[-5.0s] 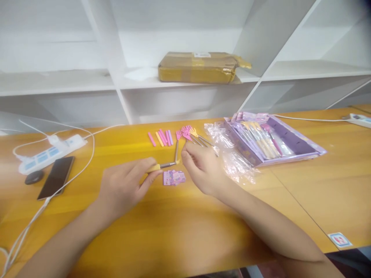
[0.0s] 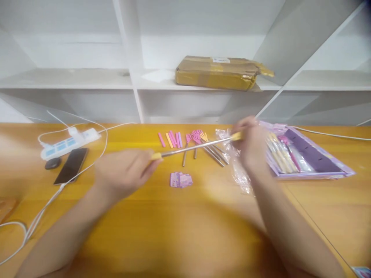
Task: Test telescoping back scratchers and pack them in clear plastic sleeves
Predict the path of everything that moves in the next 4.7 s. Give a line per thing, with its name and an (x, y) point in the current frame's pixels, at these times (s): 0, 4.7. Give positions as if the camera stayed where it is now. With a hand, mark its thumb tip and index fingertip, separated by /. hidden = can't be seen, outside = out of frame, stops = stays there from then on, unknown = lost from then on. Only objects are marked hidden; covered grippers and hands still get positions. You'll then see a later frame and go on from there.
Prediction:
yellow telescoping back scratcher: (188, 149) (214, 139)
left hand: (152, 159)/(147, 157) (132, 150)/(133, 140)

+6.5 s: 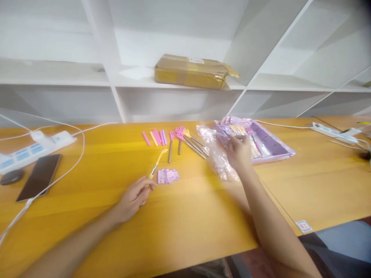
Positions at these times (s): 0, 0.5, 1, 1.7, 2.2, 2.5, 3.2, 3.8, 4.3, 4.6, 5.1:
yellow telescoping back scratcher: (154, 169) (150, 175) (161, 192) (170, 174) (171, 176) (162, 188) (169, 181) (168, 180) (164, 183) (169, 184) (164, 184)
clear plastic sleeve: (223, 147) (139, 173) (152, 204) (139, 180) (134, 180) (129, 177) (120, 172) (114, 174) (110, 178) (110, 178) (114, 176)
left hand: (149, 190)/(155, 188) (151, 201)/(154, 197) (163, 226)/(161, 227) (138, 180)/(137, 183) (149, 188)/(148, 192) (143, 183)/(143, 186) (136, 176)/(137, 182) (134, 176)/(135, 181) stops
right hand: (229, 142)/(223, 137) (157, 207)/(140, 204) (159, 199)/(155, 200) (165, 187)/(164, 182) (170, 189)/(166, 187) (168, 190)/(166, 193) (175, 181)/(174, 184) (174, 183)/(172, 182) (172, 186)/(169, 182) (174, 187)/(170, 183) (170, 187)/(168, 186)

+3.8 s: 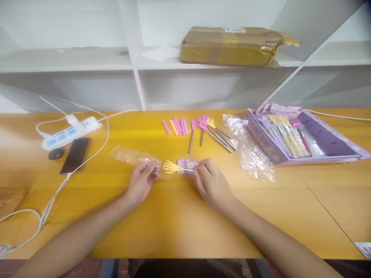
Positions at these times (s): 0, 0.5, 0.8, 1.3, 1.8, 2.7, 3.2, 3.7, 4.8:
yellow telescoping back scratcher: (189, 171) (185, 173) (191, 174) (185, 174) (185, 173) (186, 174) (179, 181) (165, 173) (153, 175)
clear plastic sleeve: (136, 159) (133, 162) (133, 163) (136, 160) (137, 160) (144, 160) (154, 172) (145, 166) (136, 167)
left hand: (155, 163)/(156, 168) (153, 163)/(154, 167) (153, 163)/(154, 167) (153, 164)/(155, 167) (155, 163)/(156, 166) (160, 168)/(160, 169) (168, 179)/(165, 175) (161, 169)/(161, 171) (170, 182)/(170, 182)
right hand: (195, 174)/(193, 173) (194, 177)/(191, 172) (197, 178)/(192, 174) (191, 178)/(189, 176) (193, 176)/(190, 174) (192, 177)/(187, 173) (184, 187)/(187, 174) (186, 181)/(183, 185) (182, 190)/(190, 190)

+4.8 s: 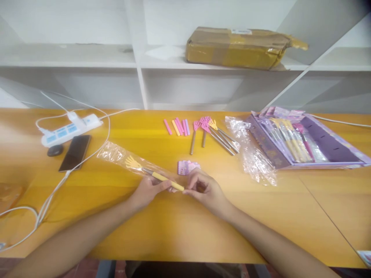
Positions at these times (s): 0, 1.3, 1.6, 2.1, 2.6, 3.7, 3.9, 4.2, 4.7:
yellow telescoping back scratcher: (154, 175) (163, 173) (164, 173) (164, 173) (165, 172) (161, 172) (160, 173) (162, 172) (161, 169)
clear plastic sleeve: (136, 166) (160, 170) (161, 170) (161, 168) (162, 167) (156, 168) (156, 168) (158, 167) (158, 165)
left hand: (171, 182)/(171, 182) (177, 191)/(177, 190) (178, 196)/(179, 199) (177, 190)/(181, 191) (180, 204)/(182, 193) (180, 197)/(180, 193) (180, 197)/(180, 190) (178, 196)/(179, 188) (179, 197)/(182, 176)
right hand: (183, 191)/(191, 191) (185, 207)/(179, 208) (182, 203)/(178, 205) (183, 206)/(178, 205) (179, 199)/(181, 189) (182, 194)/(186, 189) (184, 189)/(186, 185) (184, 188)/(185, 185) (178, 197)/(186, 197)

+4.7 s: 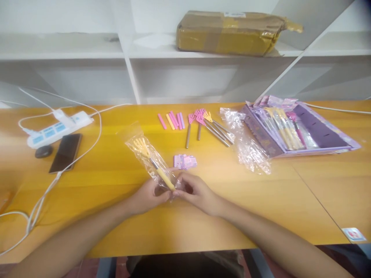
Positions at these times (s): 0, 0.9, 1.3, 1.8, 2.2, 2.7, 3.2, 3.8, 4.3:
yellow telescoping back scratcher: (156, 165) (165, 175) (163, 173) (163, 178) (164, 202) (177, 249) (179, 249) (178, 248) (176, 250)
clear plastic sleeve: (152, 161) (164, 171) (162, 170) (162, 176) (165, 203) (177, 241) (179, 241) (177, 240) (175, 242)
small purple label card: (184, 161) (184, 161) (184, 161) (184, 161) (184, 161) (182, 165) (182, 166) (187, 163) (167, 230)
left hand: (175, 192)/(177, 170) (176, 211)/(183, 192) (174, 209)/(184, 189) (162, 172)/(164, 170) (154, 157)/(153, 156) (182, 207)/(181, 197) (183, 202)/(177, 202) (179, 199)/(177, 196) (174, 186)/(169, 190)
right hand: (173, 192)/(182, 191) (176, 199)/(177, 212) (174, 198)/(177, 208) (171, 205)/(176, 206) (180, 189)/(182, 189) (177, 167)/(180, 159) (177, 166)/(182, 160) (190, 164)/(196, 168) (173, 237)/(174, 236)

